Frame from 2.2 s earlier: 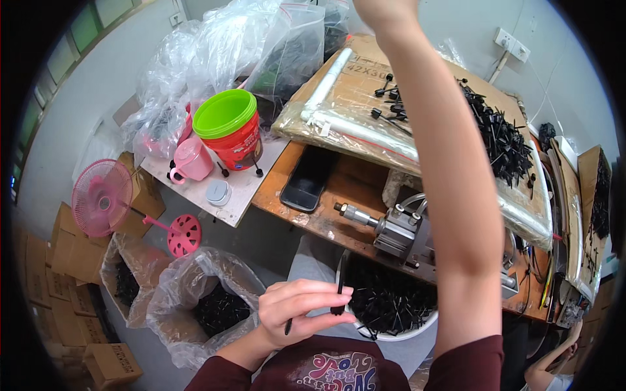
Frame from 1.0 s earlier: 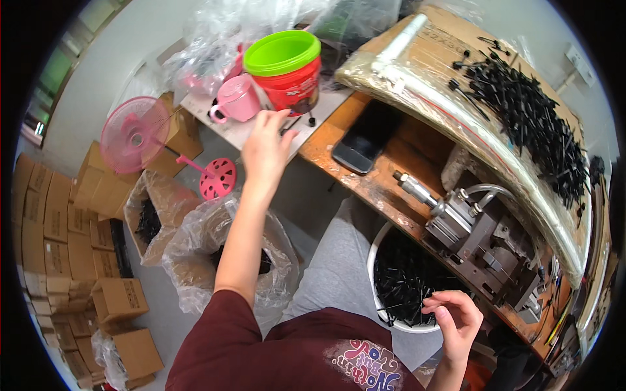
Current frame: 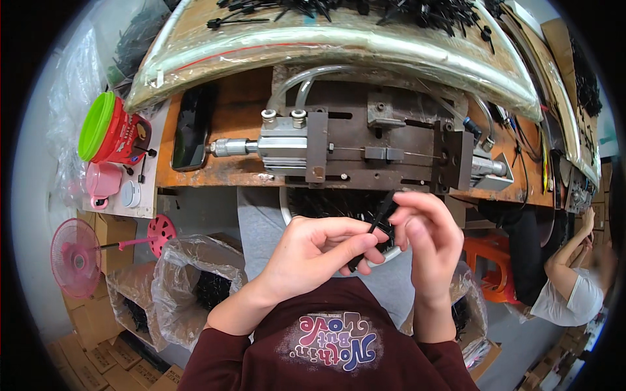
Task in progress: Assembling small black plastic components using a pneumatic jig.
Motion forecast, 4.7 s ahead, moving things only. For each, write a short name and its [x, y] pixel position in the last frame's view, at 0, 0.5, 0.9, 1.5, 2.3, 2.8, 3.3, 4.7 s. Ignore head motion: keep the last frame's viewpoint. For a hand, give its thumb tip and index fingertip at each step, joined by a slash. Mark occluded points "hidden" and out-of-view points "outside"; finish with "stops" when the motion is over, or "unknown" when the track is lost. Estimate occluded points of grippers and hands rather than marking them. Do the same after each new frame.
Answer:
black plastic stem with cap: [373, 231] [378, 222] [384, 151] [385, 148] [387, 164] hidden hidden hidden
bunch of black plastic stems: hidden hidden hidden hidden hidden outside [444, 2] [479, 217]
left hand: [368, 240]/[380, 237] [365, 266]/[377, 241] [381, 206]/[386, 189] [379, 205]/[386, 184] [379, 227]/[383, 211] [351, 275]/[358, 262] [353, 264]/[360, 247] [379, 205]/[384, 187]
right hand: [400, 223]/[400, 196] [413, 198]/[400, 188] [418, 220]/[414, 209] [419, 217]/[414, 208] outside [417, 4]/outside outside [457, 215]/[465, 196]

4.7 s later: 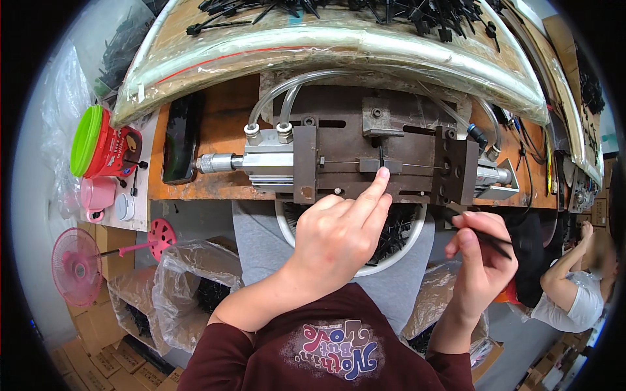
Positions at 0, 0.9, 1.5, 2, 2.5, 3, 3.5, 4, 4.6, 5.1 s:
bunch of black plastic stems: [481, 235] [434, 222] hidden hidden hidden hidden hidden hidden hidden hidden
bent black plastic stem with cap: [381, 158] [327, 322] [391, 267] [385, 269] [379, 271] [402, 253] [395, 253] [263, 243] [121, 234] [137, 174]
black plastic stem with cap: hidden [407, 277] [382, 156] [381, 170] hidden hidden hidden hidden hidden hidden
black plastic stem with cap: hidden hidden [479, 245] [435, 238] [382, 163] [382, 154] hidden hidden hidden hidden
left hand: [375, 219]/[380, 201] [391, 290]/[413, 265] [370, 218]/[378, 201] [381, 243]/[391, 218] [369, 229]/[374, 210] [372, 221]/[377, 201] [376, 270]/[378, 280] [253, 263]/[268, 253] [122, 235]/[114, 232] [140, 181]/[138, 181]
right hand: [457, 232]/[467, 213] [411, 224]/[418, 199] [465, 235]/[480, 212] [425, 236]/[431, 235] [432, 224]/[425, 210] [400, 274]/[410, 242] [427, 229]/[407, 229] [261, 105]/[253, 75] unknown

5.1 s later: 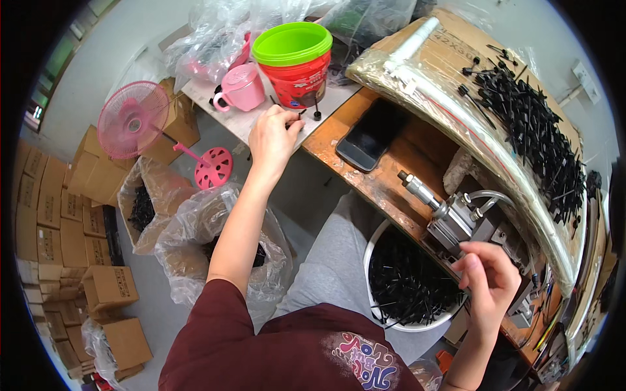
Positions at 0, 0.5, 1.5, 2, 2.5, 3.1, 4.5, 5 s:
bunch of black plastic stems: hidden hidden hidden [587, 152] [537, 267] [511, 314] hidden hidden
black plastic stem with cap: hidden hidden hidden hidden hidden hidden [507, 329] [489, 318]
left hand: [298, 124]/[294, 122] [323, 161]/[304, 116] [387, 343]/[420, 289] [395, 335]/[426, 288] [468, 284]/[498, 234] [453, 300]/[469, 289] [459, 294]/[470, 284] [457, 310]/[475, 295]
right hand: [467, 257]/[463, 247] [554, 229]/[560, 220] [545, 166]/[549, 148] [589, 150]/[584, 144] [546, 266]/[537, 262] [509, 316]/[516, 301] [499, 323]/[509, 315] [484, 315]/[487, 320]

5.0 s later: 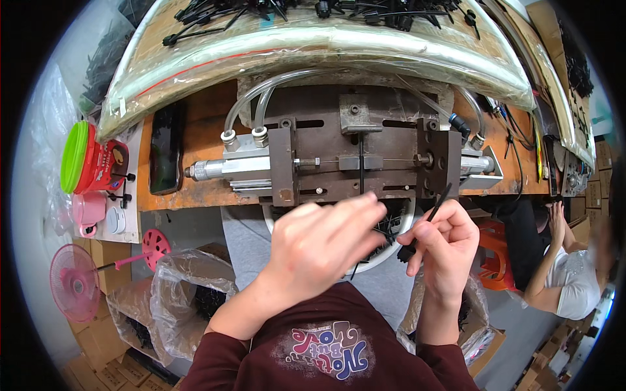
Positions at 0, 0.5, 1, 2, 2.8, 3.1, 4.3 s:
black plastic stem with cap: [427, 223] [368, 160] [367, 153] [363, 147] hidden hidden hidden
bunch of black plastic stems: hidden hidden hidden outside [435, 162] [418, 194] [418, 251]
left hand: [373, 241]/[377, 213] [355, 232]/[365, 212] [360, 217]/[367, 201] [356, 215]/[360, 205] [369, 265]/[368, 228] [368, 264]/[376, 243] [388, 287]/[401, 252]
right hand: [416, 225]/[427, 227] [437, 163]/[446, 147] [415, 17]/outside outside [423, 152]/[415, 153] [389, 209]/[384, 209] [411, 221]/[416, 203]

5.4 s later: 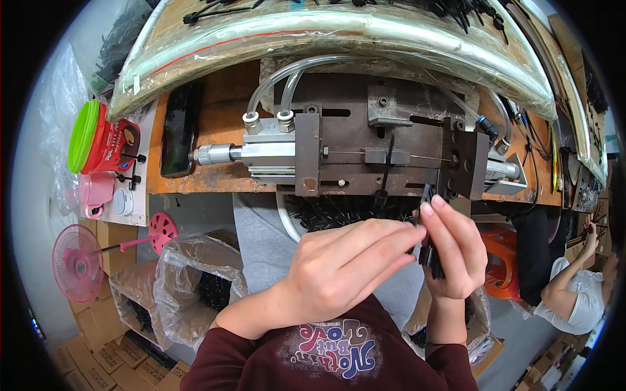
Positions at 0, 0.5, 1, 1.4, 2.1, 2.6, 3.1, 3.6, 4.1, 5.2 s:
bunch of black plastic stems: [429, 235] [455, 237] [429, 230] [460, 252] hidden hidden hidden hidden hidden hidden
black plastic stem with cap: hidden [387, 146] [387, 171] hidden hidden hidden hidden hidden hidden hidden
black plastic stem with cap: hidden hidden hidden [389, 153] [371, 180] [354, 204] [332, 200] hidden hidden hidden
black plastic stem with cap: hidden hidden hidden hidden [392, 152] [388, 148] [382, 189] hidden hidden hidden
left hand: [403, 257]/[414, 230] [384, 212]/[387, 193] [413, 269]/[421, 247] [379, 220]/[386, 200] [383, 220]/[387, 201] [343, 260]/[347, 234] [323, 268]/[320, 233] unknown
right hand: [424, 227]/[429, 206] [442, 218]/[452, 206] [417, 234]/[428, 221] [443, 222]/[453, 208] [407, 224]/[421, 209] [395, 214]/[393, 200] [375, 243]/[381, 231] [348, 270]/[349, 251] [436, 194]/[448, 185] outside

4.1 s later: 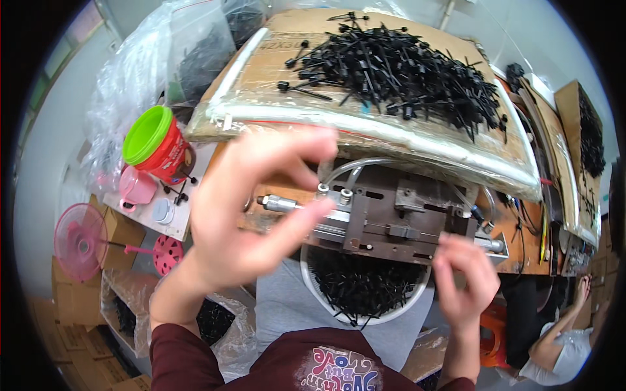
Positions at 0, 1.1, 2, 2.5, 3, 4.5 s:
bunch of black plastic stems: hidden [436, 70] [461, 128] [469, 160] [481, 243] [480, 258]
left hand: [316, 206]/[315, 134] [350, 299]/[353, 276] [377, 265]/[368, 218] [411, 191]/[415, 142] [348, 285]/[354, 279] [372, 302]/[387, 274]
right hand: [434, 259]/[443, 253] [423, 82]/[426, 70] [477, 108]/[471, 103] [484, 145]/[479, 137] [507, 237]/[500, 218] [504, 254]/[506, 242]

